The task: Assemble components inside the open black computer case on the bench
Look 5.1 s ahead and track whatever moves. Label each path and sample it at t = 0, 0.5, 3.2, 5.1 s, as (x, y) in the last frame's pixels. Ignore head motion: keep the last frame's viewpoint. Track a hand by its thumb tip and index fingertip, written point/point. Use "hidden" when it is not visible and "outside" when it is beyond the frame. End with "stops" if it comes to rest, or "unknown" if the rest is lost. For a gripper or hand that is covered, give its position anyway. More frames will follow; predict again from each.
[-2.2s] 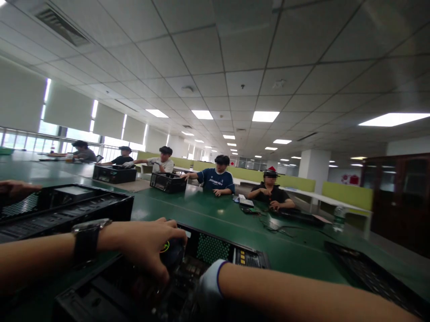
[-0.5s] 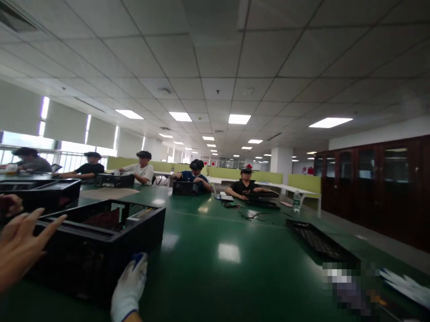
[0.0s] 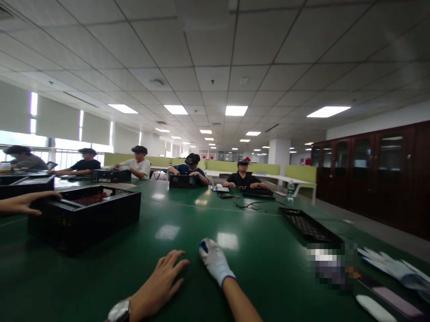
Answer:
open black computer case: hidden hidden (173, 298) (179, 270)
left hand: (177, 276)/(188, 261) (189, 272)/(193, 263) (227, 259)/(209, 276) (180, 285)/(191, 262)
right hand: (205, 248)/(209, 243) (302, 275)/(296, 270) (289, 295)/(278, 276) (273, 286)/(257, 276)

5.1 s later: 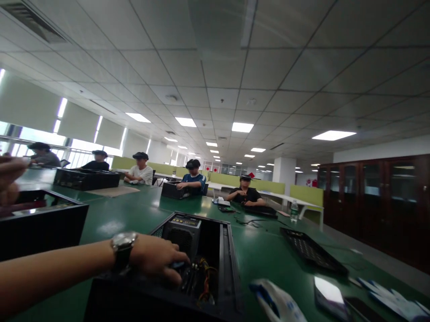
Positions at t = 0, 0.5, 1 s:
open black computer case: (178, 273) (172, 282) (114, 246)
left hand: (178, 286)/(190, 267) outside (118, 235)/(115, 233)

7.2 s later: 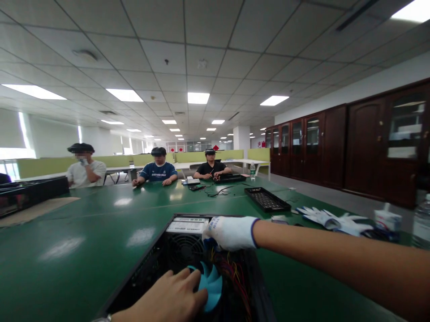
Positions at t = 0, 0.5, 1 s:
CPU cooler with turquoise fan: (204, 286) (195, 272) (185, 256)
right hand: (220, 245)/(210, 244) (199, 275)/(193, 277) unknown

